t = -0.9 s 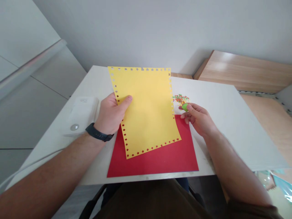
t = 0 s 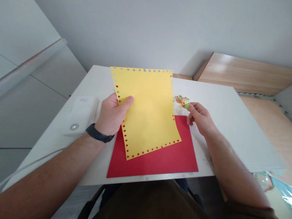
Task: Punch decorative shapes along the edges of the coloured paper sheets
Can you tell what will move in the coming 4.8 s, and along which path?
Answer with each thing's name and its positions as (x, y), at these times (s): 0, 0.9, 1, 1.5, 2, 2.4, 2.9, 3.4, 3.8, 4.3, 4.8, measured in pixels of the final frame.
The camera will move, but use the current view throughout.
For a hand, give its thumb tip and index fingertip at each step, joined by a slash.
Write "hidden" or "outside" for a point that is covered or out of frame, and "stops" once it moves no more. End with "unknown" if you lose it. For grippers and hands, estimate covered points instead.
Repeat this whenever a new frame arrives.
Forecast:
green frog-shaped craft punch: (188, 106) (182, 116) (181, 117) (181, 118) (181, 118) (181, 118) stops
right hand: (188, 104)/(188, 107) (179, 120)/(180, 116) (178, 121)/(179, 117) (178, 121)/(179, 118) (179, 121)/(179, 119) stops

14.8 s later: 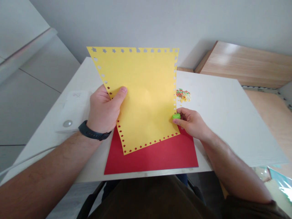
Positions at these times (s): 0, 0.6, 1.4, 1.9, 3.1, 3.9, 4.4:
green frog-shaped craft punch: (176, 117) (178, 115) (178, 113) (184, 104) (190, 103) (188, 99) (195, 97)
left hand: (129, 90)/(125, 77) (132, 92)/(128, 83) (135, 94)/(134, 87) (133, 94)/(132, 87) (133, 94)/(133, 87) (135, 95)/(134, 88) (136, 96)/(135, 89)
right hand: (171, 121)/(173, 118) (174, 119)/(174, 115) (173, 116)/(175, 112) (185, 104)/(183, 104) (187, 103)/(188, 102) (190, 96)/(189, 99) (195, 96)/(196, 97)

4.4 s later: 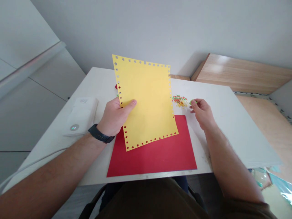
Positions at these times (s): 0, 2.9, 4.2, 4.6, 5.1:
yellow paper sheet with punched border: (146, 103) (156, 109) (144, 98) (145, 97) (146, 96)
green frog-shaped craft punch: (192, 103) hidden (198, 106) stops
left hand: (139, 102)/(138, 96) (141, 104)/(146, 98) (136, 99)/(135, 92) (136, 98)/(135, 93) (137, 98)/(137, 94)
right hand: (192, 101)/(192, 102) (179, 103)/(178, 98) (179, 116)/(177, 110) (178, 118)/(176, 112) (175, 121)/(174, 114)

